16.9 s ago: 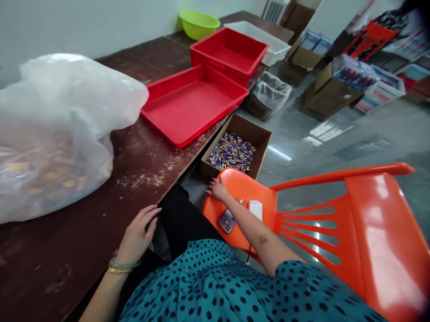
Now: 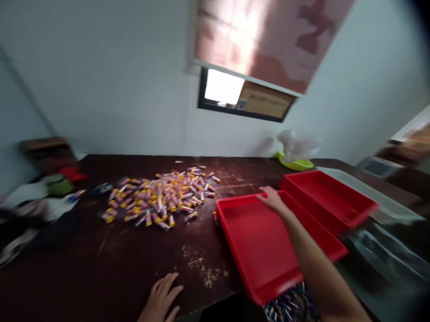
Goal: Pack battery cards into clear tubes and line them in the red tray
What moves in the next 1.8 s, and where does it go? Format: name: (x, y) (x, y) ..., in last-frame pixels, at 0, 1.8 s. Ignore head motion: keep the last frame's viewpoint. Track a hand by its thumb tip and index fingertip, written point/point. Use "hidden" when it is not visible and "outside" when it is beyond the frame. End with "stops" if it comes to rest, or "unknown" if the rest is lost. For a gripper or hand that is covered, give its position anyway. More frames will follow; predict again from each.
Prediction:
shallow red tray: (272, 243) (257, 211)
right hand: (259, 195)/(260, 188) (208, 171)/(206, 170)

